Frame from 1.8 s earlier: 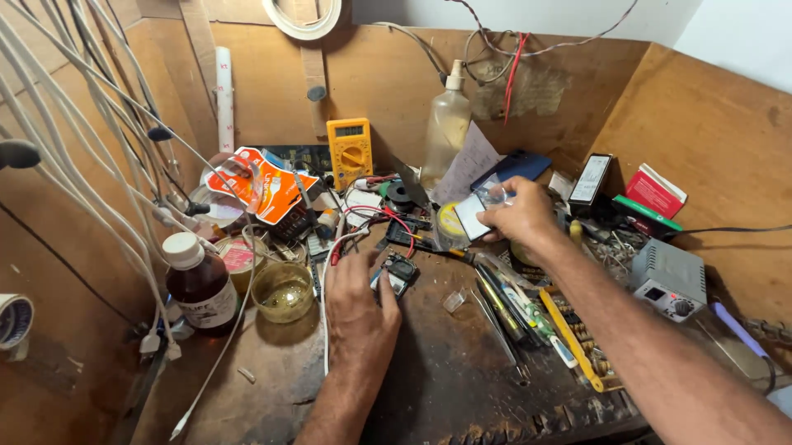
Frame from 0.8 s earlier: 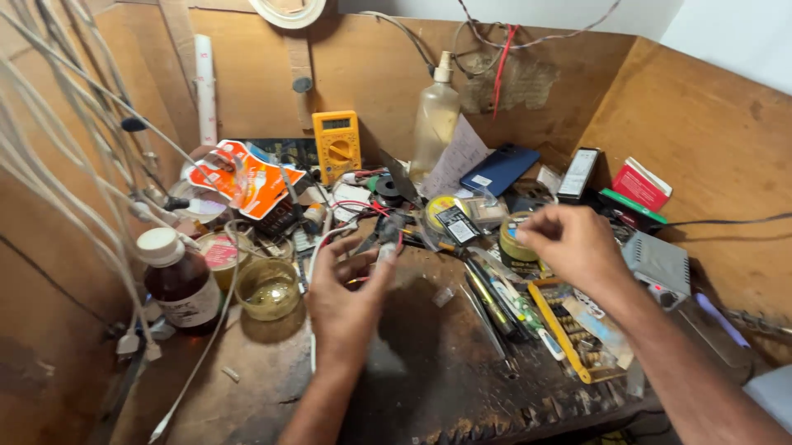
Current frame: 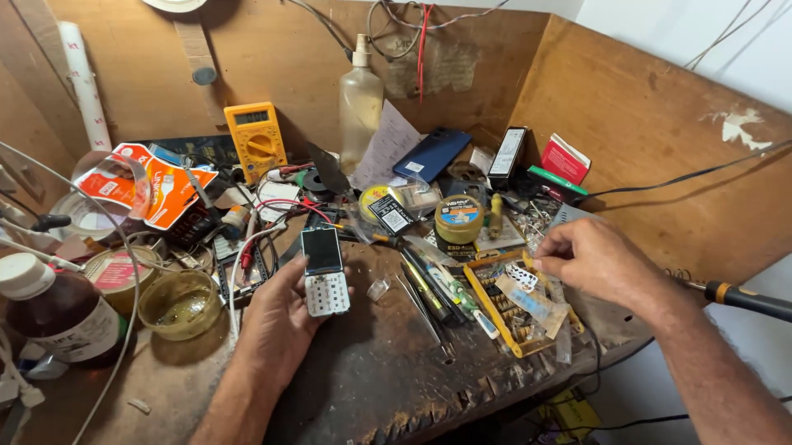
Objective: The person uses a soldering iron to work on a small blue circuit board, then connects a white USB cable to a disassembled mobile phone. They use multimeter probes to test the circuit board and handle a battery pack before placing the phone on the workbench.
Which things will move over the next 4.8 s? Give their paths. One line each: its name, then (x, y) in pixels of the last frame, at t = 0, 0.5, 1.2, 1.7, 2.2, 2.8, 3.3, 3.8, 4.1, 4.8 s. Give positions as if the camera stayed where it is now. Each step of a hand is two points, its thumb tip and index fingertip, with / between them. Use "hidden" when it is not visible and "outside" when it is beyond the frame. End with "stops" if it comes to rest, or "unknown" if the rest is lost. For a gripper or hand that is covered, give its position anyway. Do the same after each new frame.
disassembled keypad mobile phone: (324, 271) (308, 266) (339, 277) (335, 281) (316, 274) (319, 274) (322, 276) (323, 278) (323, 278) (307, 281)
small clear plastic piece: (377, 289) (377, 289) (373, 291) (372, 295) (370, 300) (370, 300) (371, 303) (371, 306) (369, 307) hidden
left hand: (301, 260)/(325, 257) (313, 276)/(308, 248) (335, 290)/(326, 262) (332, 289)/(317, 249) (316, 282)/(296, 259) (322, 284)/(292, 251) (325, 286)/(293, 248) (327, 288)/(293, 250) (326, 288)/(293, 250) (312, 280)/(292, 258)
right hand: (533, 262)/(542, 260) (502, 265)/(510, 260) (374, 305)/(376, 282) (373, 291)/(374, 278) (379, 287)/(373, 279) (373, 294)/(366, 285) (374, 298)/(367, 291) (375, 299)/(367, 294) (374, 301)/(367, 296) (357, 294)/(356, 285)

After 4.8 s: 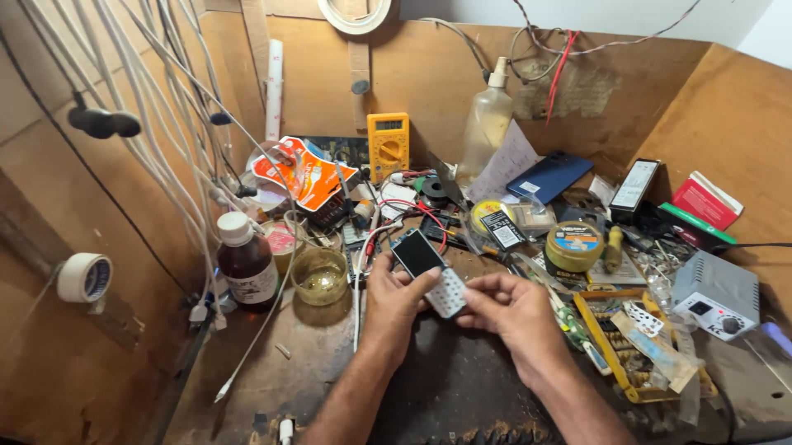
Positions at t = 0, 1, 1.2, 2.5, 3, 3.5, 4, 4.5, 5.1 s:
disassembled keypad mobile phone: (428, 272) (427, 291) (428, 293) (436, 290) (432, 291) stops
small clear plastic piece: hidden (470, 283) (478, 243) hidden hidden hidden hidden hidden hidden
left hand: (435, 271)/(417, 249) (446, 311)/(423, 271) (444, 308)/(423, 278) (454, 307)/(435, 271) (448, 310)/(431, 270) (447, 311)/(431, 269) (449, 311)/(431, 272) (445, 314)/(429, 276) (439, 307)/(427, 269)
right hand: (469, 294)/(468, 286) (477, 276)/(473, 269) (496, 265)/(492, 256) (528, 336)/(551, 333) (530, 337)/(546, 340) (541, 327)/(556, 325) (539, 327)/(548, 320) (559, 284)/(566, 290) (495, 269)/(489, 269)

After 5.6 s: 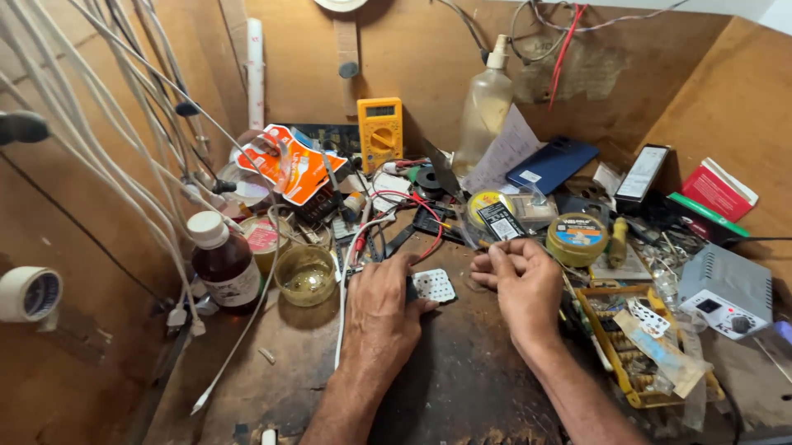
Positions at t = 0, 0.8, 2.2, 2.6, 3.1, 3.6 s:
right hand: (489, 247)/(486, 248) (480, 275)/(475, 264) (467, 285)/(465, 277) (465, 285)/(463, 279) (459, 283)/(460, 277) (473, 275)/(477, 263)

